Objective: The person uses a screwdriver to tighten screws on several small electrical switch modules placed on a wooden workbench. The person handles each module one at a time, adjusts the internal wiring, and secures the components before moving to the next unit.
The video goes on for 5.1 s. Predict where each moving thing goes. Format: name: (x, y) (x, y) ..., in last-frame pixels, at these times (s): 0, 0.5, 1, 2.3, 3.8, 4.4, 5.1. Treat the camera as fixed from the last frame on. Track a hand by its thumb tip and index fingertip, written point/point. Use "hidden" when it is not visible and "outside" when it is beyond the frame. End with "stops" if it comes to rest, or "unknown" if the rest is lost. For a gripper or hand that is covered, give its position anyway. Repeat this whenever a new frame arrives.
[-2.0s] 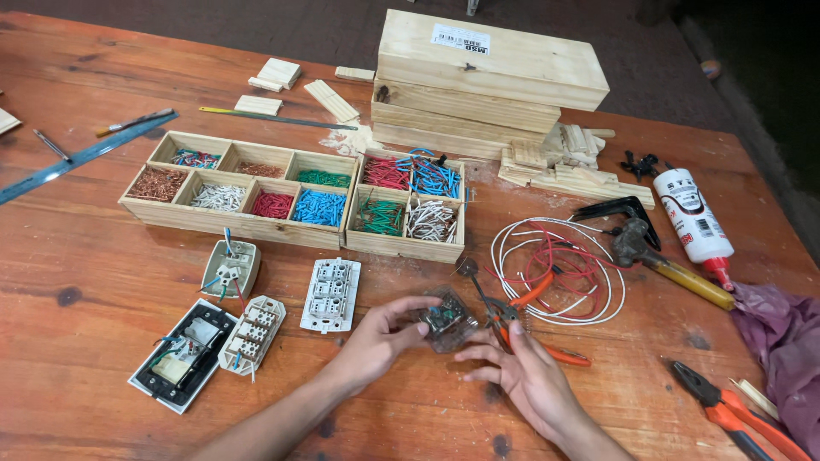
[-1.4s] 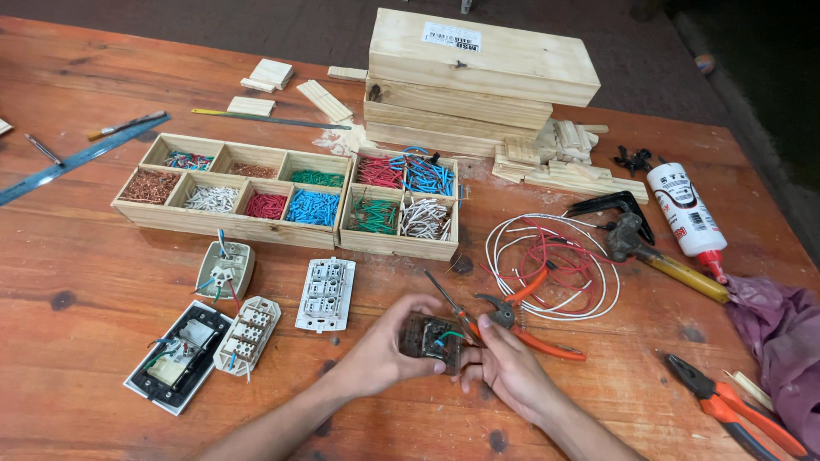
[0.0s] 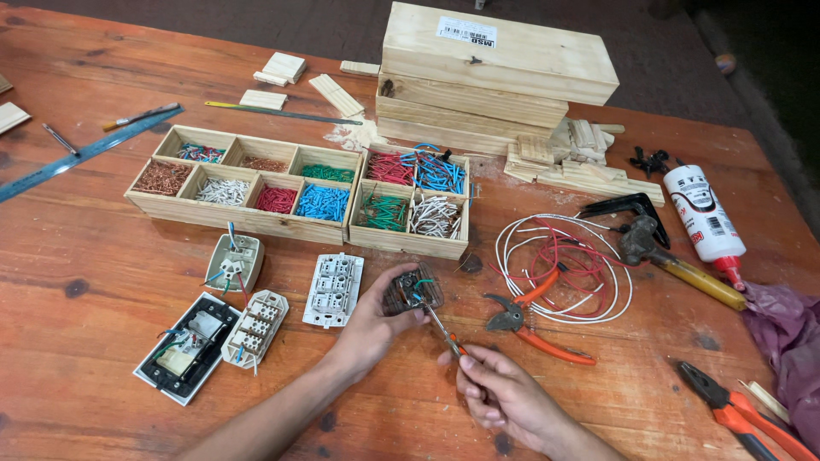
orange and black screwdriver: (455, 348) (467, 347) (473, 334) (472, 333) (473, 327) (474, 329) (484, 348)
short green wire piece: (423, 282) (425, 288) (423, 290) (427, 294) (429, 296) (430, 297) (423, 294)
short blue wire piece: (416, 296) (421, 300) (421, 304) stops
right hand: (460, 361)/(442, 364) (478, 343)/(459, 360) (470, 342)/(473, 339) (474, 340)/(475, 342) (480, 338)/(477, 329) (478, 342)/(481, 329) (481, 357)/(490, 341)

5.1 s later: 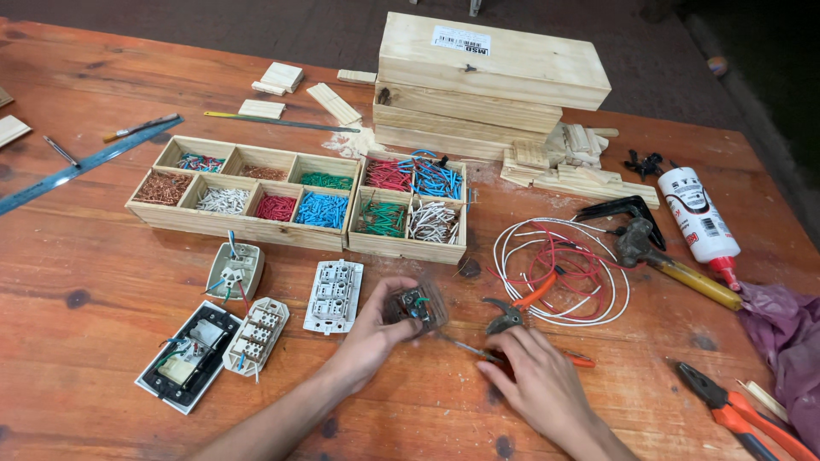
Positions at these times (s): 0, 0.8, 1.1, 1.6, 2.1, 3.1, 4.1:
short blue wire piece: (423, 314) (420, 318) (421, 319) (421, 317) (418, 315) (415, 310) (440, 314)
right hand: (481, 363)/(489, 347) (425, 305)/(422, 302) (427, 301)/(422, 304) (427, 271)/(427, 266) (392, 231)/(396, 224) (495, 366)/(497, 368) (485, 355)/(488, 368)

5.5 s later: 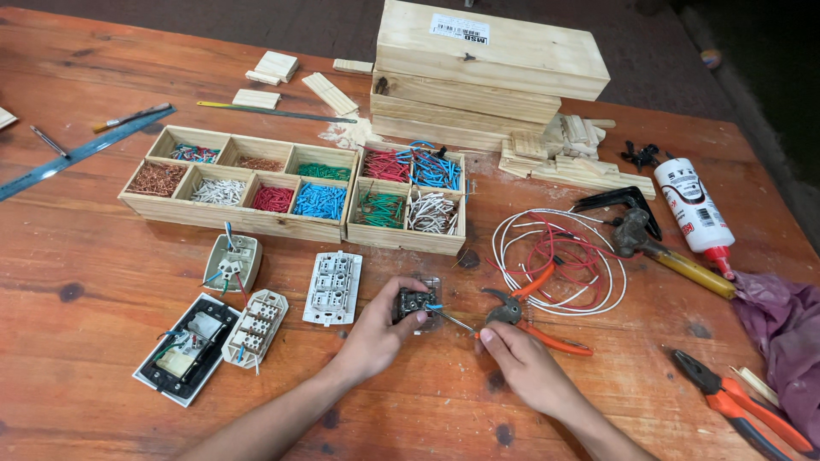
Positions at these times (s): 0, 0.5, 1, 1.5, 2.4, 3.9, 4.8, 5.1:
orange and black screwdriver: (474, 333) (474, 328) (480, 328) (479, 324) (485, 323) (494, 322) hidden hidden
short blue wire piece: (433, 307) (431, 301) (432, 302) (433, 306) (435, 302) (433, 296) (436, 293) (442, 288)
right hand: (484, 332)/(482, 354) (476, 340)/(482, 326) (477, 339)/(484, 328) (483, 334)/(485, 327) (485, 334)/(486, 309) (493, 331)/(497, 318) (432, 301)/(432, 297) (435, 298)/(435, 296)

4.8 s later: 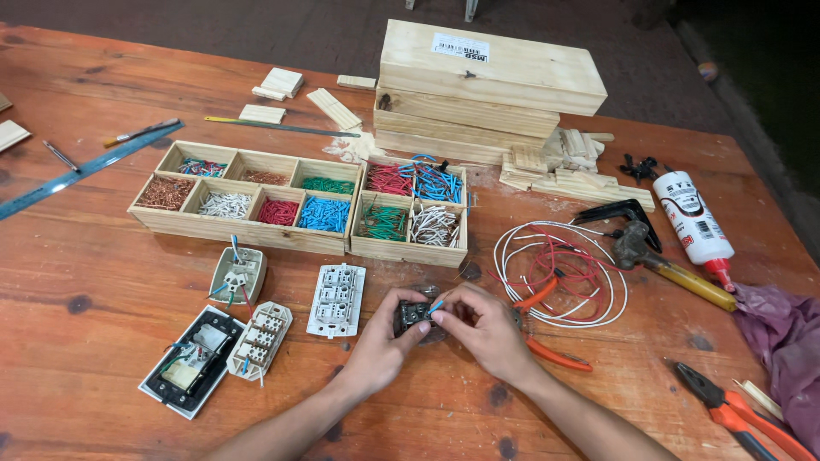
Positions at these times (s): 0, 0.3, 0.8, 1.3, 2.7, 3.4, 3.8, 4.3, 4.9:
dark translucent switch module: (416, 316) (419, 317) (416, 311) (415, 311) (425, 360) (436, 348) (411, 326) (383, 298) (371, 289)
short blue wire piece: (437, 306) (444, 301) (452, 242) (452, 188) hidden hidden hidden hidden hidden
left hand: (429, 324)/(424, 304) (429, 325)/(425, 306) (426, 320)/(422, 300) (425, 319)/(424, 300) (432, 327)/(429, 346) (424, 321)/(429, 311) (387, 311)/(383, 283) (341, 321)/(369, 270) (332, 318)/(360, 267)
right hand: (433, 314)/(433, 310) (437, 311)/(436, 309) (458, 248)/(452, 240) (443, 189)/(442, 185) (449, 386)/(455, 336) (439, 390)/(453, 317) (416, 360)/(431, 293) (393, 330)/(403, 273) (376, 320)/(387, 265)

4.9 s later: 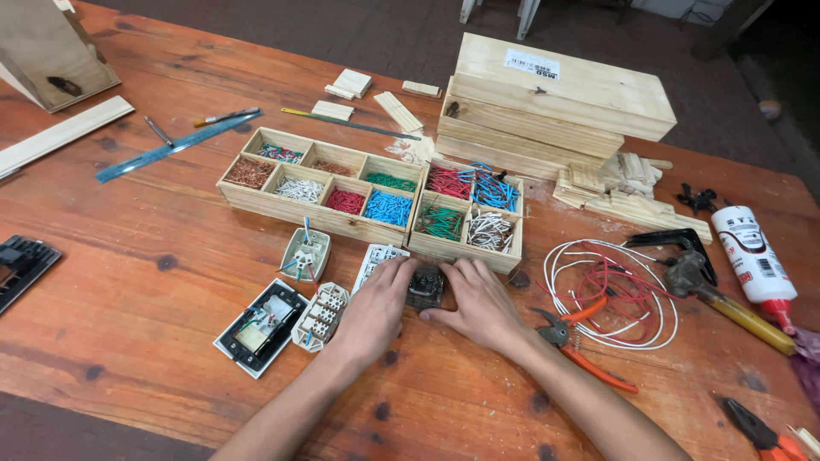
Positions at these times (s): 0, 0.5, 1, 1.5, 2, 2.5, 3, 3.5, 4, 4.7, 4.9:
orange and black screwdriver: (525, 351) (525, 351) (525, 351) (525, 351) (525, 351) (524, 353) (544, 320) (516, 294) (518, 297) (522, 296) (526, 299)
cream triple socket module: (320, 316) (320, 316) (321, 315) (329, 325) (427, 352) (460, 332) (460, 334) (466, 342) stops
left hand: (387, 308)/(419, 263) (388, 365)/(406, 339) (294, 369)/(309, 350) (304, 368)/(312, 338) (414, 315)/(439, 315) (464, 304)/(474, 311) (465, 310)/(474, 309) (470, 316)/(479, 319) stops
right hand: (426, 316)/(441, 265) (397, 352)/(403, 316) (323, 353)/(346, 296) (320, 362)/(344, 299) (434, 392)/(440, 325) (525, 380)/(537, 354) (544, 329)/(547, 310) (511, 289)/(518, 278) (499, 300)/(518, 287) (509, 299)/(521, 293) (506, 303)/(518, 291)

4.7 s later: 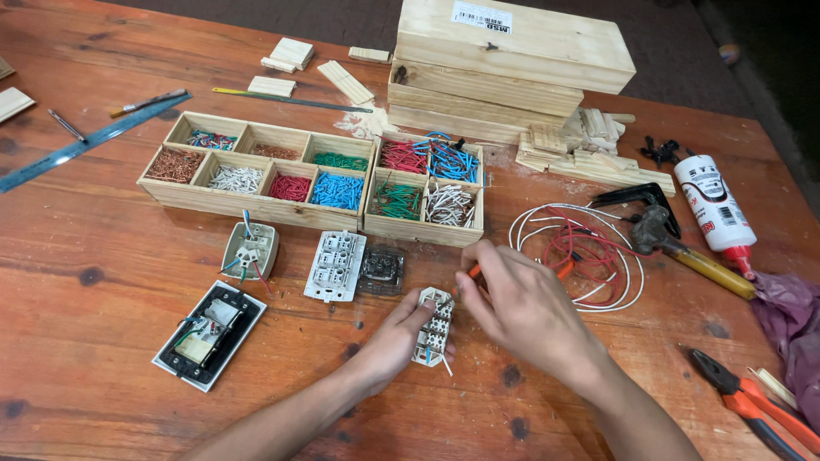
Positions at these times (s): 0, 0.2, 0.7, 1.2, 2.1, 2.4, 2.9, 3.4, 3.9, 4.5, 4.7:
orange and black screwdriver: (468, 278) (471, 282) (469, 276) (470, 286) (479, 278) (478, 280) (469, 287) (476, 284) (475, 281) (484, 293) (473, 299)
right hand: (460, 279)/(472, 271) (457, 284)/(469, 269) (462, 277)/(471, 264) (465, 291)/(469, 275) (459, 278)/(473, 263) (458, 283)/(476, 267) (464, 280)/(474, 269) (461, 288)/(471, 274) (455, 289)/(474, 270) (461, 287)/(478, 279) (450, 296)/(470, 287)

